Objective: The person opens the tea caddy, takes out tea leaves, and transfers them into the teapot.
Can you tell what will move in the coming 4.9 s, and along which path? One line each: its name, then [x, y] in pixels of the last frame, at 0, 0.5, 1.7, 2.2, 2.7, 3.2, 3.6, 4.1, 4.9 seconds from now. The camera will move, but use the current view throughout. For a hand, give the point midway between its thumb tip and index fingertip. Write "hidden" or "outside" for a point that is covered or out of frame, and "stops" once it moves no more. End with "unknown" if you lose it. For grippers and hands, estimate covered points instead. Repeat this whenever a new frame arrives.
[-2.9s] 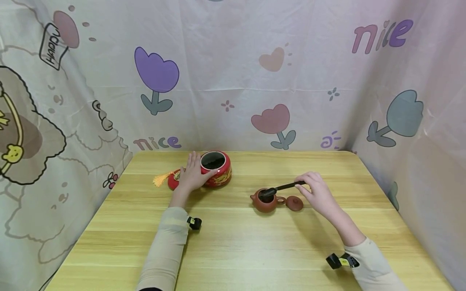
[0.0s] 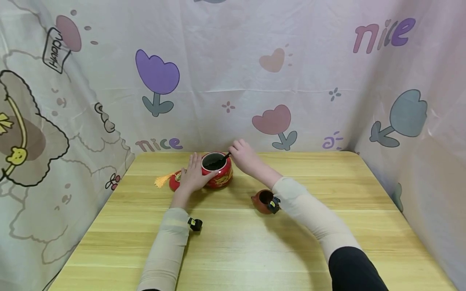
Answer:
dark wooden tea scoop: [226, 157] [222, 159] [228, 158] [231, 156] [235, 155] [246, 153] [259, 157] [278, 172] [289, 191]
right hand: [225, 153] [222, 156] [228, 156] [235, 153] [242, 151] [254, 150] [269, 154] [290, 170] [299, 189]

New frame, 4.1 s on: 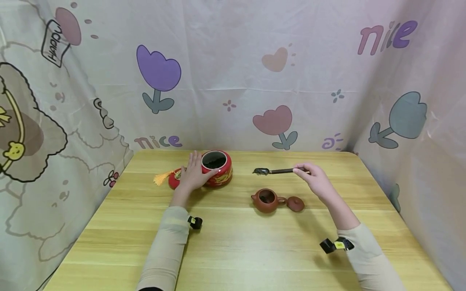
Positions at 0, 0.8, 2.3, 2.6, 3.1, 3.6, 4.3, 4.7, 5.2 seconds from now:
dark wooden tea scoop: [279, 171] [290, 190] [286, 188] [286, 188] [290, 186] [295, 185] [306, 175] [313, 172] [320, 176]
right hand: [291, 170] [299, 188] [293, 190] [295, 188] [301, 187] [305, 186] [317, 177] [322, 178] [326, 181]

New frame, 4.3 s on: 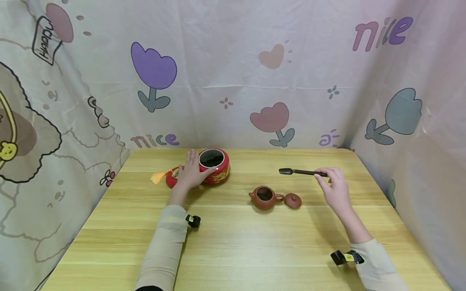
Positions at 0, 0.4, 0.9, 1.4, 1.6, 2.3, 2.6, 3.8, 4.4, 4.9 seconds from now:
dark wooden tea scoop: [303, 172] [311, 170] [319, 173] [324, 175] [325, 176] [324, 182] [322, 182] [317, 179] stops
right hand: [314, 174] [319, 175] [323, 178] [327, 179] [328, 180] [327, 191] [326, 194] [325, 190] [311, 184] [295, 194]

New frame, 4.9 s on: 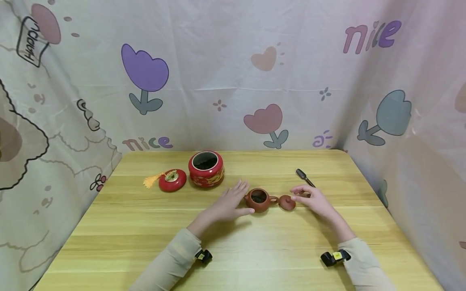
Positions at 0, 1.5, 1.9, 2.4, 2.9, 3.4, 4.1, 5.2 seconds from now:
brown clay teapot lid: [287, 203] [290, 194] [285, 188] [270, 189] [262, 192] [259, 195] stops
right hand: [289, 196] [287, 193] [282, 187] [266, 187] [258, 191] [255, 194] [255, 195] [264, 188]

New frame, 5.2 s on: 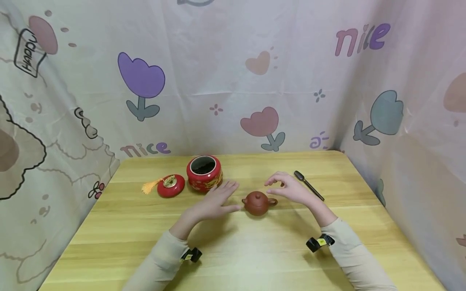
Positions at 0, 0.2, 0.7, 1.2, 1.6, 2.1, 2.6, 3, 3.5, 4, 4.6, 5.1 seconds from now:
red tea caddy lid with gold tassel: [171, 186] [171, 186] [171, 186] [171, 186] [171, 186] [171, 186] [173, 185] [173, 184] [172, 184] [172, 175] [177, 168] [188, 163]
left hand: [234, 196] [227, 193] [190, 175] [148, 169] [149, 169] [160, 175] [161, 182] [162, 182] [161, 180] [161, 173] [165, 165] [176, 160]
right hand: [262, 190] [258, 186] [236, 171] [211, 164] [204, 166] stops

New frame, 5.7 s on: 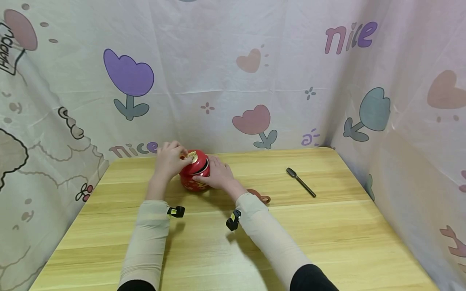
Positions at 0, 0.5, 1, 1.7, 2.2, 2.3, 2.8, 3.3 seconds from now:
right hand: [194, 167] [194, 167] [194, 167] [194, 167] [194, 168] [194, 168] [198, 167] [211, 164]

